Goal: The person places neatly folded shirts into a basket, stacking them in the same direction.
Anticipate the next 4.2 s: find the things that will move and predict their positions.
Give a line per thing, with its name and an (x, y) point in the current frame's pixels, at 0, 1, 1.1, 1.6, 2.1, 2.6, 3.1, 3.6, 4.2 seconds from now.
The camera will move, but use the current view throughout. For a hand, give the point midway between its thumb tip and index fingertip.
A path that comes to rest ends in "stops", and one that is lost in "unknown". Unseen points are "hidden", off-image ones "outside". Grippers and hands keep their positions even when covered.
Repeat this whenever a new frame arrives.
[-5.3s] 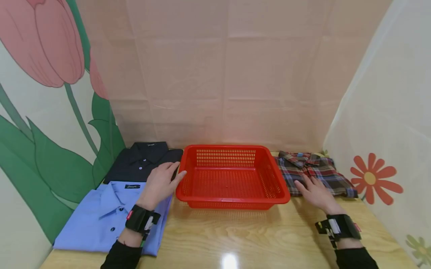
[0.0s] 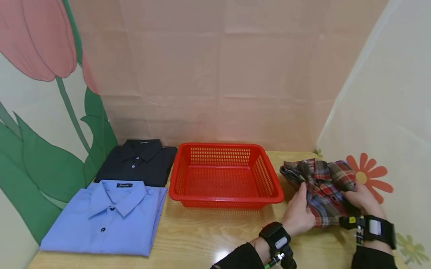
red plaid shirt: (322, 192) (310, 164) (310, 163) (300, 157) (283, 157) (271, 158) (257, 161) (245, 163) (231, 165)
left hand: (319, 195) (297, 166) (296, 164) (278, 155) (261, 152) (252, 152) (234, 155) (224, 153) (209, 152)
right hand: (358, 187) (350, 161) (349, 160) (338, 153) (320, 150) (306, 151) (291, 155) (280, 155) (269, 162)

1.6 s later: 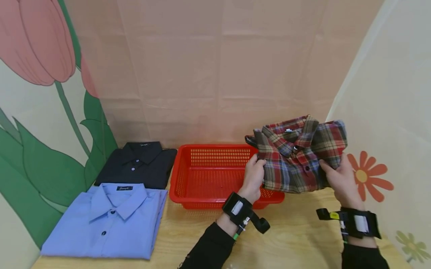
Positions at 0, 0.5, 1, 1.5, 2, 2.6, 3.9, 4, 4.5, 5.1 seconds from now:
red plaid shirt: (300, 157) (283, 157) (271, 158) (257, 162) (245, 163) (231, 166) (227, 177) stops
left hand: (278, 156) (261, 153) (252, 153) (234, 156) (224, 155) (209, 153) (206, 167) (206, 167) (217, 188) (219, 190)
right hand: (337, 152) (320, 149) (306, 151) (290, 155) (279, 155) (269, 162) (264, 174) (264, 174) (259, 183) (258, 191)

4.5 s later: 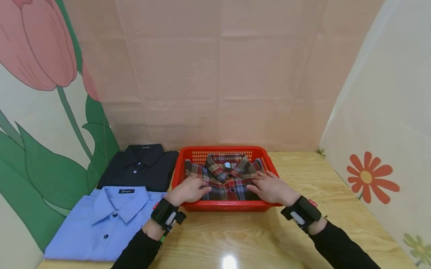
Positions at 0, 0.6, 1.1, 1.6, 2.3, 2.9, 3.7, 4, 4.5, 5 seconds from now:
left hand: (219, 190) (220, 193) (223, 189) (214, 182) (188, 176) (172, 180) (139, 183) (116, 186) (101, 198) (101, 206)
right hand: (261, 185) (260, 193) (250, 184) (244, 180) (215, 189) (196, 200) (174, 234) (174, 230) (175, 230) (167, 211)

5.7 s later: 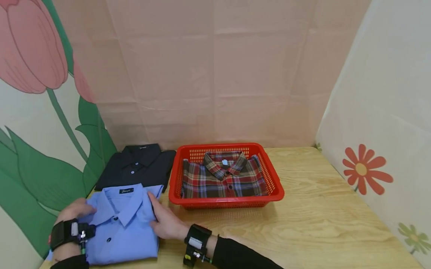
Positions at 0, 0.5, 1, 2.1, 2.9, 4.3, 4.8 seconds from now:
light blue shirt: (114, 223) (120, 205) (132, 188) (168, 168) (195, 163) (220, 172) (221, 174)
left hand: (100, 207) (104, 183) (108, 166) (149, 165) (177, 161) (205, 167) (207, 170)
right hand: (160, 206) (159, 193) (171, 183) (213, 162) (240, 159) (262, 166) (263, 167)

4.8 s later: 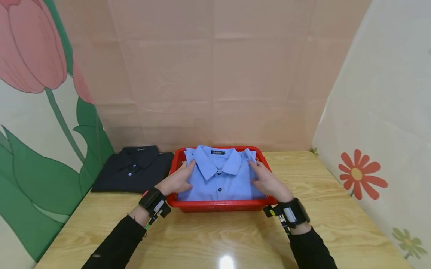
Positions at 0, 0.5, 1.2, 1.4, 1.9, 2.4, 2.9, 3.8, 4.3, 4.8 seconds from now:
left hand: (206, 173) (205, 175) (203, 184) (205, 182) (203, 173) (189, 171) (169, 171) (148, 181) (147, 186) (144, 187)
right hand: (261, 170) (259, 174) (259, 187) (258, 184) (249, 179) (225, 186) (195, 195) (162, 213) (156, 211) (159, 202)

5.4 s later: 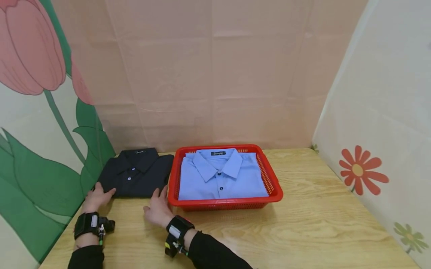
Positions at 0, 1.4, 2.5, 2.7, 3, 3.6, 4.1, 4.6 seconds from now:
black shirt: (133, 174) (133, 188) (131, 190) (130, 187) (128, 182) (133, 173) (148, 168) hidden
left hand: (116, 185) (114, 192) (121, 186) (119, 183) (118, 179) (123, 170) (136, 163) unknown
right hand: (162, 197) (168, 194) (160, 190) (158, 187) (156, 182) (163, 171) (180, 166) unknown

